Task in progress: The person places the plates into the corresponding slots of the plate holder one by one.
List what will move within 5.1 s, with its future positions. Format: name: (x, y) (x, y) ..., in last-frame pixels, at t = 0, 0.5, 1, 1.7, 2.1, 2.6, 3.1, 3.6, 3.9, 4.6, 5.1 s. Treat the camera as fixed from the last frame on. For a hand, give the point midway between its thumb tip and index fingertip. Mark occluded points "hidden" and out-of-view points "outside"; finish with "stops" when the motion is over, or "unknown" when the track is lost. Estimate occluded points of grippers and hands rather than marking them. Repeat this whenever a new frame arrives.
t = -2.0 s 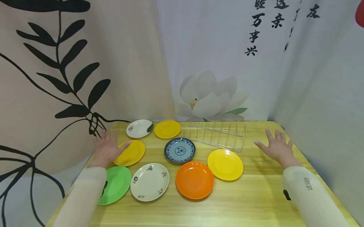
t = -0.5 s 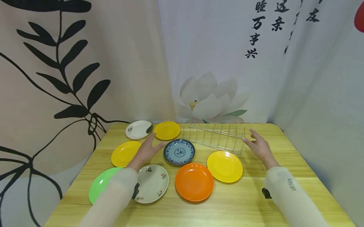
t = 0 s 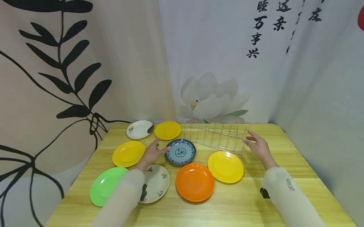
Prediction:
blue patterned plate: (180, 152) (180, 152) (180, 152) (180, 152) (180, 152) (180, 151) (180, 152) (181, 152) (180, 151) (179, 139) (199, 130)
left hand: (161, 142) (162, 146) (163, 148) (164, 149) (163, 149) (163, 148) (165, 147) (166, 147) (165, 146) (163, 135) (183, 124)

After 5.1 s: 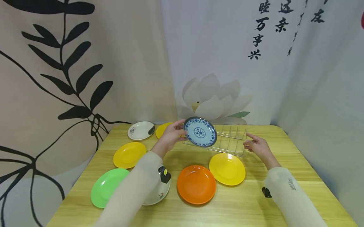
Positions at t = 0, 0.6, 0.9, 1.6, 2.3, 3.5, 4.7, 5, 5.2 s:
blue patterned plate: (200, 132) (220, 126) (224, 124) (234, 126) (238, 127) (239, 136) stops
left hand: (184, 126) (205, 117) (210, 115) (222, 115) (229, 116) (215, 116) (182, 156) (182, 162) (183, 165)

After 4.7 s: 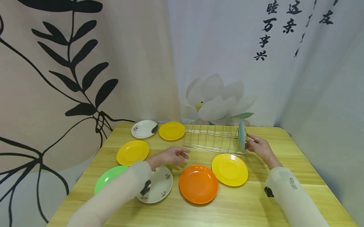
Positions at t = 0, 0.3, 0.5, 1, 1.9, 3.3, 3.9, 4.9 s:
orange plate: (198, 185) (198, 185) (198, 185) (198, 185) (196, 181) (195, 165) (196, 165) (198, 164)
left hand: (185, 156) (186, 161) (186, 165) (187, 168) (186, 164) (180, 156) (181, 154) (184, 151)

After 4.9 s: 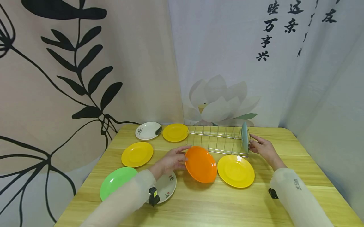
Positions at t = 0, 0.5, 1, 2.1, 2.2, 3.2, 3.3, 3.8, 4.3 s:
orange plate: (201, 165) (209, 140) (221, 127) (234, 128) (235, 129) (236, 137) stops
left hand: (187, 152) (194, 131) (207, 119) (227, 118) (229, 119) (217, 123) (215, 123) (205, 125) (202, 139)

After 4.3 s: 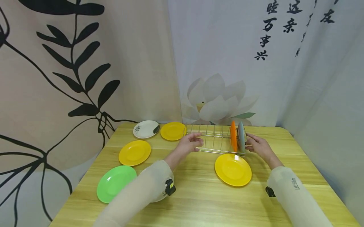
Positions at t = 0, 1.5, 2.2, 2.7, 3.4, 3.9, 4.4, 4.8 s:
yellow plate: (233, 170) (233, 170) (234, 170) (236, 169) (237, 170) (239, 171) (234, 168) (226, 166)
left hand: (200, 138) (211, 163) (214, 162) (217, 164) (221, 167) (223, 165) (219, 162) (212, 158)

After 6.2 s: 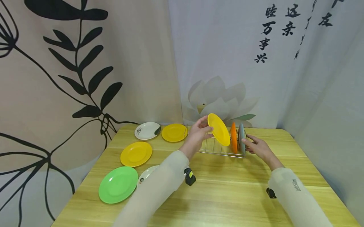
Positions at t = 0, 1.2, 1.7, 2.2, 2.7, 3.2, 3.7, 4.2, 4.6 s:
yellow plate: (219, 130) (225, 136) stops
left hand: (208, 122) (221, 125) (217, 124) (194, 124) (146, 136) (102, 164) (92, 182) (95, 180) (101, 173)

